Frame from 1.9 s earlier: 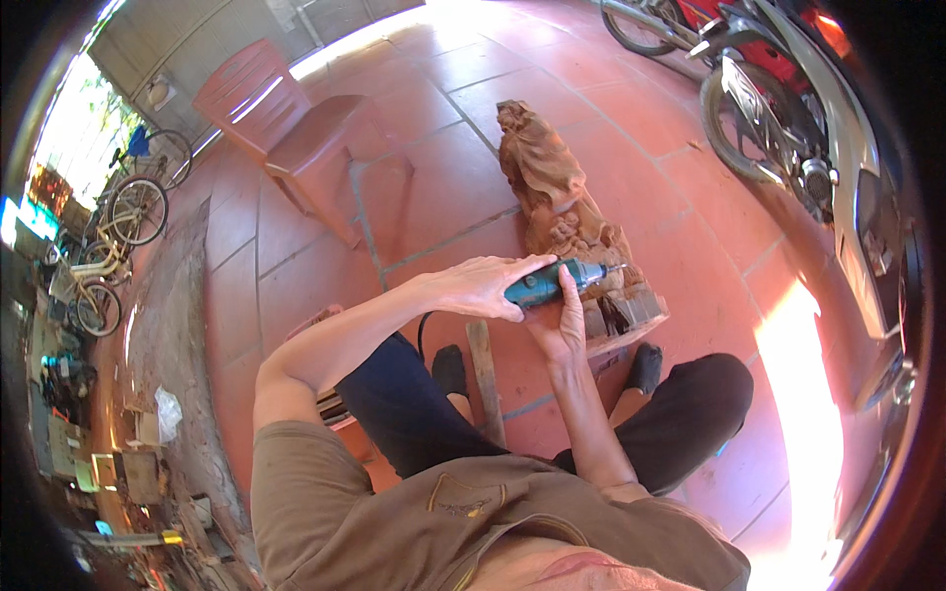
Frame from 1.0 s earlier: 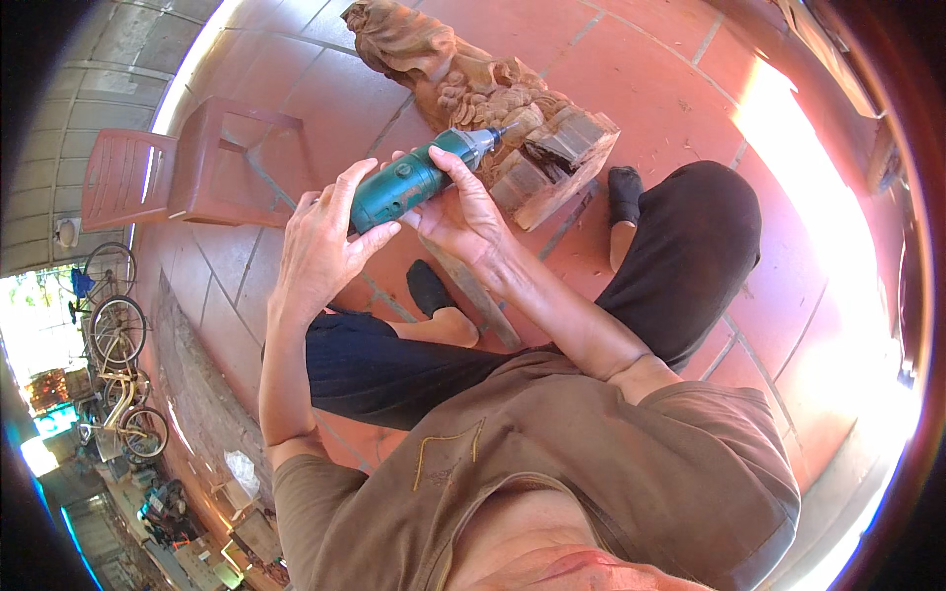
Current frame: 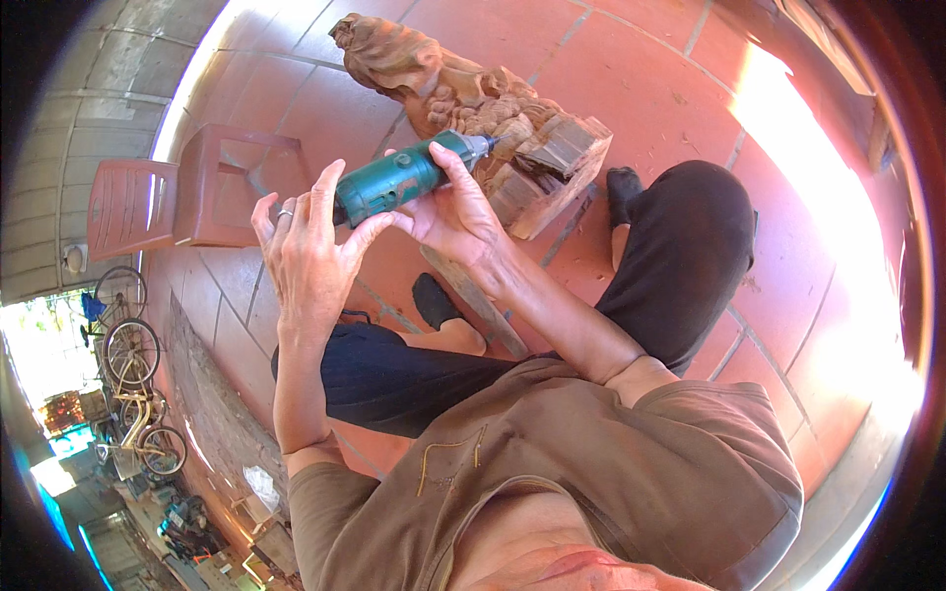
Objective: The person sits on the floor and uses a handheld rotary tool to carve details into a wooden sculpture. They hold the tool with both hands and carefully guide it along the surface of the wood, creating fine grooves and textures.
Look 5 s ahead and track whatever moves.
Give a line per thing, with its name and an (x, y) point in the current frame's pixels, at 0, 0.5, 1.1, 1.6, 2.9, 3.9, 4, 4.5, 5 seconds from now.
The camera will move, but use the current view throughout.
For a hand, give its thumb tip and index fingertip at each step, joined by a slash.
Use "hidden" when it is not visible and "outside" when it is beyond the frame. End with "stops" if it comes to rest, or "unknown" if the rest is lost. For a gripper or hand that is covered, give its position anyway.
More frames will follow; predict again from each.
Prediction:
teal rotary carving tool: (406, 176) (408, 179) (408, 183) (409, 187) (421, 175) (411, 188) (409, 191) (418, 176) (433, 163)
left hand: (385, 220)/(340, 162) (386, 225)/(347, 174) (389, 230)/(352, 181) (387, 234)/(353, 184) (395, 226)/(368, 172) (385, 237)/(359, 182) (384, 240)/(357, 184) (389, 223)/(365, 166) (407, 205)/(385, 147)
right hand: (437, 143)/(402, 151) (433, 147)/(400, 155) (433, 152)/(401, 159) (433, 156)/(402, 163) (442, 148)/(414, 153) (431, 159)/(405, 165) (429, 163)/(402, 167) (441, 145)/(410, 151) (460, 134)/(423, 139)

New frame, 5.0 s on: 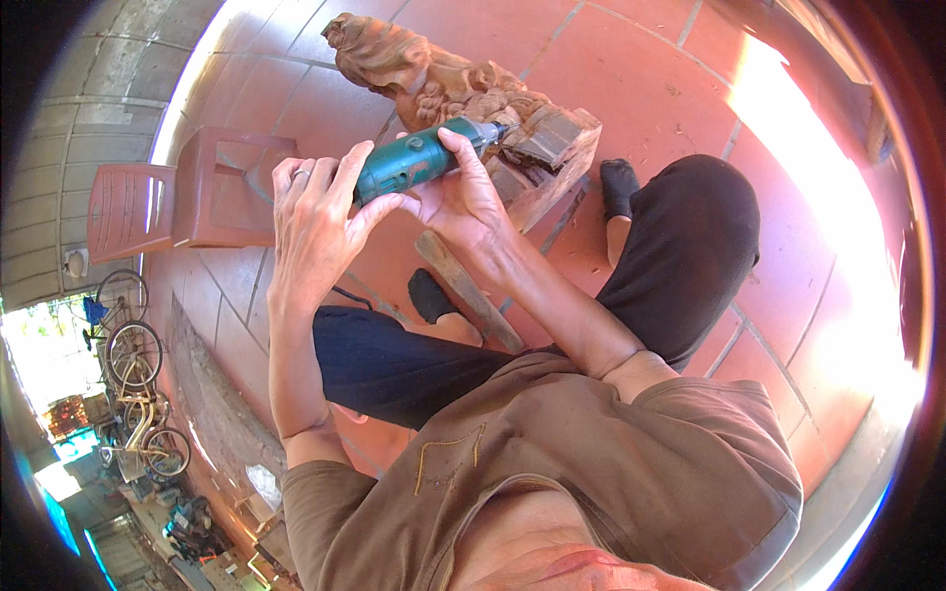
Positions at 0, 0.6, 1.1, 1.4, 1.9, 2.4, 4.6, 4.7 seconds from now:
teal rotary carving tool: (418, 158) (420, 159) (419, 162) (416, 166) (414, 171) (409, 178) (392, 197) (392, 195)
left hand: (392, 200)/(369, 144) (393, 202)/(373, 143) (390, 207)/(371, 149) (389, 212)/(367, 155) (386, 221)/(363, 163) (383, 226)/(359, 170) (368, 248)/(341, 194) (367, 247)/(341, 193)
right hand: (445, 128)/(410, 135) (446, 131)/(411, 136) (442, 135)/(413, 138) (438, 139)/(413, 142) (435, 144)/(404, 148) (431, 150)/(401, 153) (411, 169)/(382, 174) (411, 166)/(383, 172)

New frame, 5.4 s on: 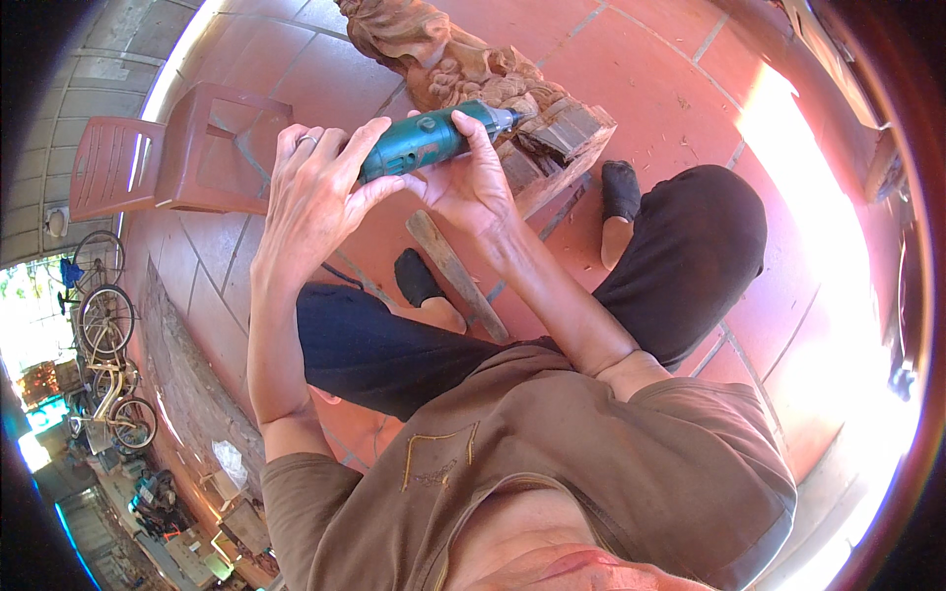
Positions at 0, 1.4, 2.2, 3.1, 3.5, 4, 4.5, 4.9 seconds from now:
teal rotary carving tool: (430, 139) (412, 161) (405, 172) (391, 204) (388, 222) (389, 246) (383, 256) (382, 264)
left hand: (397, 183)/(385, 119) (376, 209)/(367, 147) (370, 220)/(358, 160) (362, 249)/(354, 183) (368, 279)/(360, 204) (376, 295)/(355, 242) (371, 303)/(345, 251) (363, 306)/(343, 260)
right hand: (457, 113)/(417, 113) (440, 133)/(410, 134) (429, 145)/(399, 145) (392, 187)/(377, 187) (379, 213)/(369, 210) (385, 231)/(368, 234) (381, 235)/(359, 247) (379, 247)/(356, 250)

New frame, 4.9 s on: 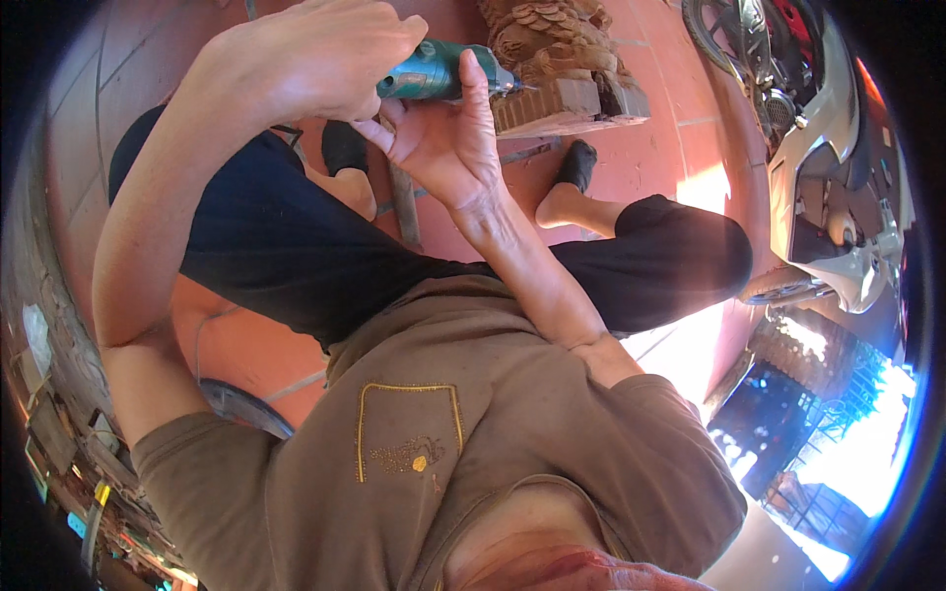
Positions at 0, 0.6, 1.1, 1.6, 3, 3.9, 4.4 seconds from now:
teal rotary carving tool: (440, 72) (467, 79) (461, 100) (461, 94) stops
left hand: (365, 107)/(393, 38) (381, 109)/(404, 52) (386, 135)/(424, 70) (398, 129)/(431, 74) (384, 138)/(422, 69) (393, 126)/(427, 69) unknown
right hand: (473, 51)/(404, 42) (491, 69)/(431, 54) (487, 109)/(440, 91) (479, 105)/(434, 91) (477, 104)/(432, 90) unknown

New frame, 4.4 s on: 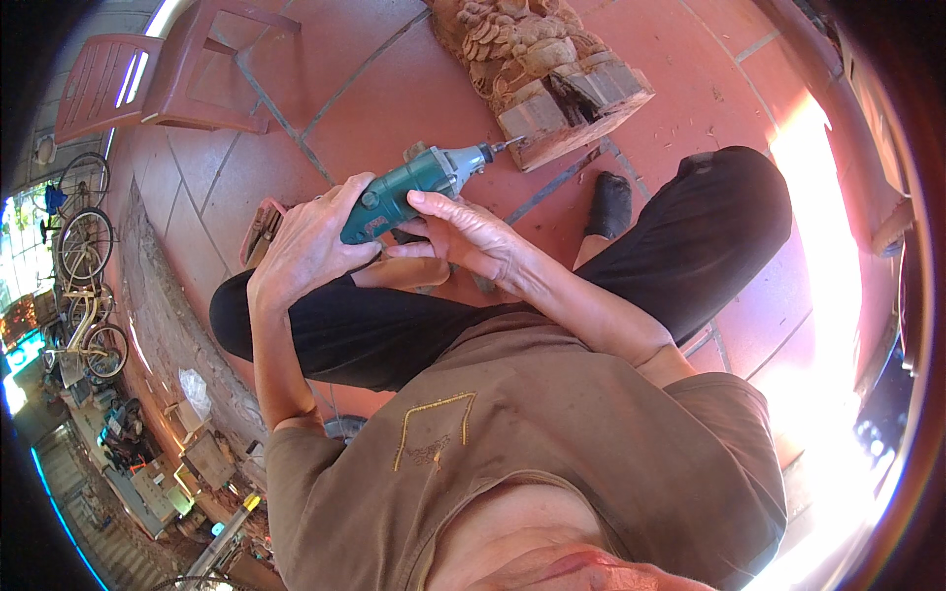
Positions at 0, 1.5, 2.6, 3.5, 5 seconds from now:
teal rotary carving tool: (406, 189) (404, 179) (459, 126) (481, 114) (455, 130)
right hand: (411, 196)/(391, 190) (406, 182)/(387, 178) (473, 119)/(447, 113) (499, 89)/(462, 80) (447, 139)/(441, 93)

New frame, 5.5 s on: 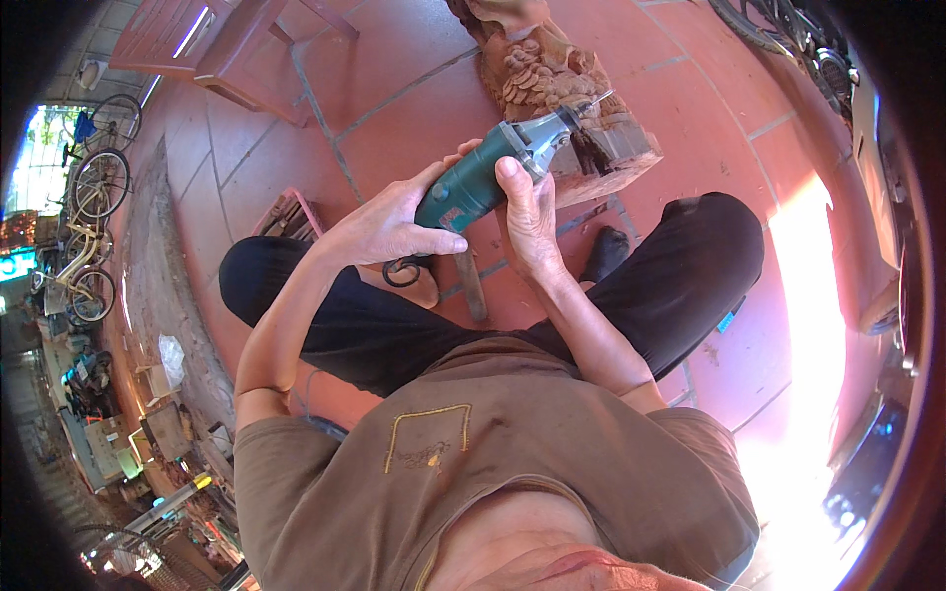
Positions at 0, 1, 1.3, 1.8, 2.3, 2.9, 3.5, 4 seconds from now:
teal rotary carving tool: (488, 174) (464, 180) (445, 175) (450, 175) (468, 150) (464, 153) (464, 154) (457, 161)
left hand: (463, 247)/(460, 165) (428, 246)/(435, 175) (409, 235)/(418, 161) (422, 227)/(430, 150) (433, 197)/(462, 120) (418, 198)/(457, 126) (419, 200)/(460, 124) (411, 205)/(450, 131)
right hand: (504, 156)/(482, 141) (477, 179)/(466, 148) (473, 174)/(443, 167) (471, 166)/(443, 170) (492, 143)/(458, 144) (482, 150)/(458, 145) (484, 151)/(462, 144) (476, 157)/(451, 150)

